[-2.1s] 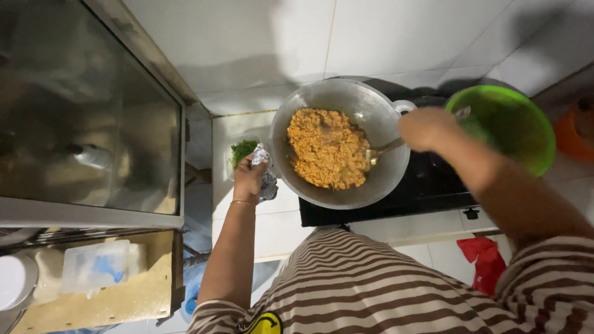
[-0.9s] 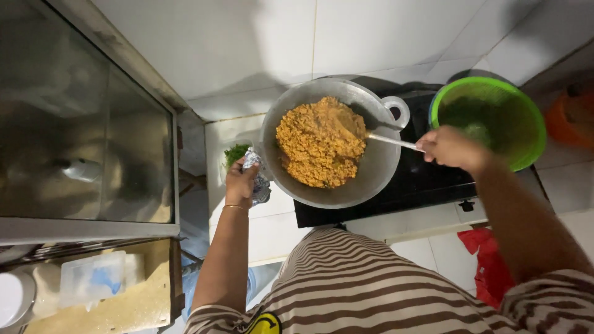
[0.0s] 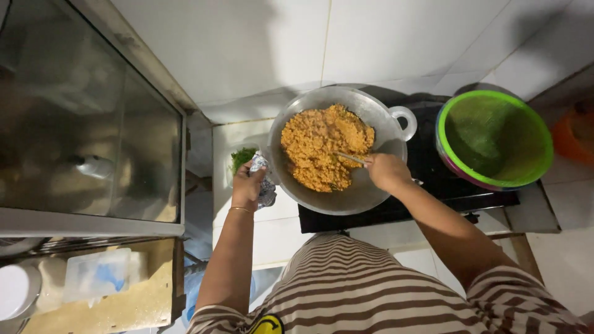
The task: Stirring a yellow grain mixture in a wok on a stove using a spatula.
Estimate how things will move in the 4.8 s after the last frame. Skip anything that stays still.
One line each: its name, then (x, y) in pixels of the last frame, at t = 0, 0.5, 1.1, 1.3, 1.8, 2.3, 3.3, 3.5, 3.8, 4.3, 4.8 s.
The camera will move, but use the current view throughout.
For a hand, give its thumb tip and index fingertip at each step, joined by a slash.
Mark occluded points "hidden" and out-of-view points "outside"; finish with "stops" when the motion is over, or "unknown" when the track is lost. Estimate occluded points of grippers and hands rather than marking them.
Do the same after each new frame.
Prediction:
long-handled metal spatula: (360, 161) (376, 157) (416, 166) (382, 168) (358, 163) (392, 161) (349, 166) (362, 163) (388, 164) (384, 189) (347, 164)
right hand: (368, 163)/(368, 167) (394, 164)/(394, 165) (423, 158)/(432, 167) (390, 169)/(396, 179) (371, 168)/(370, 169) (412, 169)/(410, 171) (363, 171)/(363, 172) (377, 172)/(376, 173) (408, 173)/(407, 175) (394, 183)/(403, 193) (361, 174)/(363, 177)

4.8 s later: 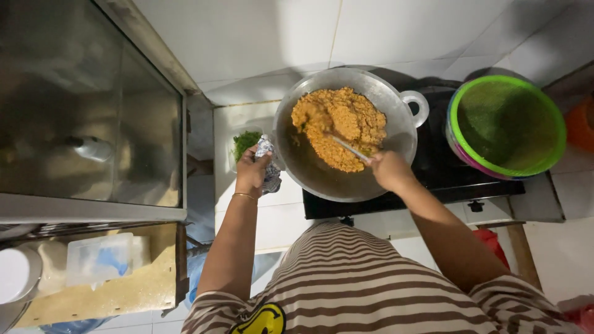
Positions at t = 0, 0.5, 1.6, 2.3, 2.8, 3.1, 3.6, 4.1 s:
long-handled metal spatula: (355, 151) (407, 152) (380, 141) (417, 134) (397, 79) (367, 88) (419, 85) (342, 64)
right hand: (370, 161)/(371, 165) (433, 163)/(432, 163) (390, 143)/(387, 143) (431, 139)/(431, 138) (416, 81)/(415, 92) (375, 78)/(375, 83) (438, 84)/(429, 80) (357, 55)/(354, 59)

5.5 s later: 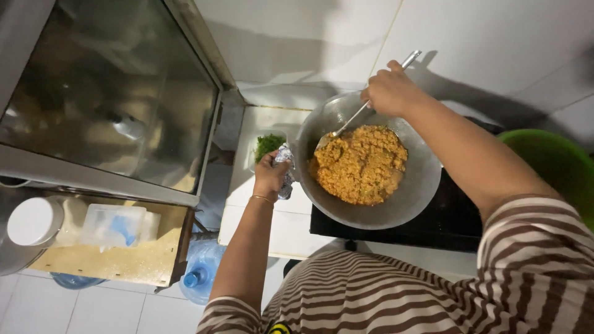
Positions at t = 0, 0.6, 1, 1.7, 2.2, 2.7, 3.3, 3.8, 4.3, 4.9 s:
long-handled metal spatula: (361, 109) (430, 162) (439, 198) (399, 177) (421, 183) (428, 182) (429, 185) (424, 183) (390, 192) (381, 173)
right hand: (377, 101)/(375, 111) (458, 180)/(443, 163) (472, 217)/(459, 204) (413, 190)/(405, 185) (441, 203)/(432, 194) (445, 202)/(439, 193) (448, 204)/(441, 195) (445, 201)/(438, 193) (410, 210)/(401, 202) (398, 192)/(391, 184)

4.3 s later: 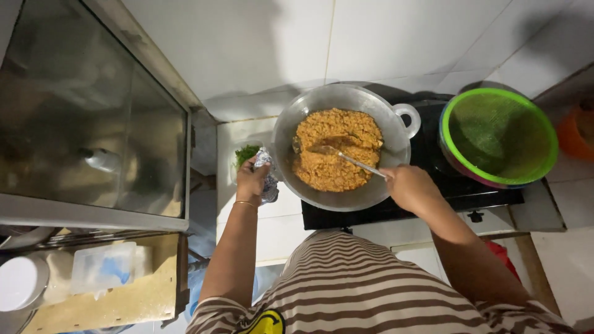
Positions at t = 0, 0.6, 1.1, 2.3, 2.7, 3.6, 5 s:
long-handled metal spatula: (367, 167) (355, 153) (360, 155) (350, 164) (386, 174) (374, 174) (388, 175)
right hand: (388, 178)/(379, 174) (374, 165)/(367, 160) (379, 164)/(371, 160) (367, 175)/(361, 170) (403, 181)/(400, 181) (395, 187)/(387, 181) (413, 195)/(405, 188)

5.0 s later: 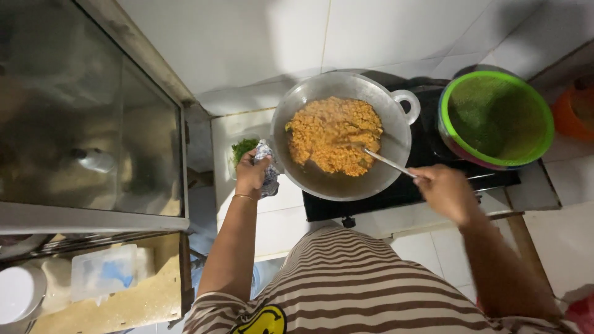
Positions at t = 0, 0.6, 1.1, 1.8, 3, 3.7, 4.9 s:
long-handled metal spatula: (391, 163) (395, 162) (416, 133) (414, 111) (405, 128) (396, 132) (402, 147)
right hand: (417, 183)/(408, 175) (422, 174)/(407, 169) (448, 146)/(425, 132) (419, 94)/(421, 107) (427, 127)/(416, 126) (411, 131)/(415, 138) (422, 157)/(418, 153)

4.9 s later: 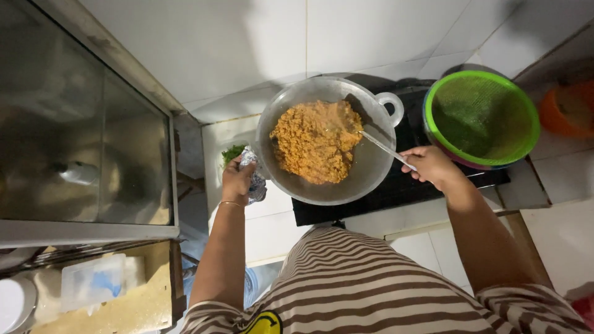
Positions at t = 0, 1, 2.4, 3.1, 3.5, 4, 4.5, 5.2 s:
long-handled metal spatula: (386, 149) (377, 153) (389, 96) (344, 97) (378, 87) (335, 67) (308, 88) (298, 68)
right hand: (406, 159)/(402, 155) (395, 166)/(387, 160) (415, 102)/(396, 96) (360, 85)/(353, 93) (402, 81)/(384, 82) (357, 53)/(341, 65) (314, 77)/(314, 78) (312, 62)/(299, 65)

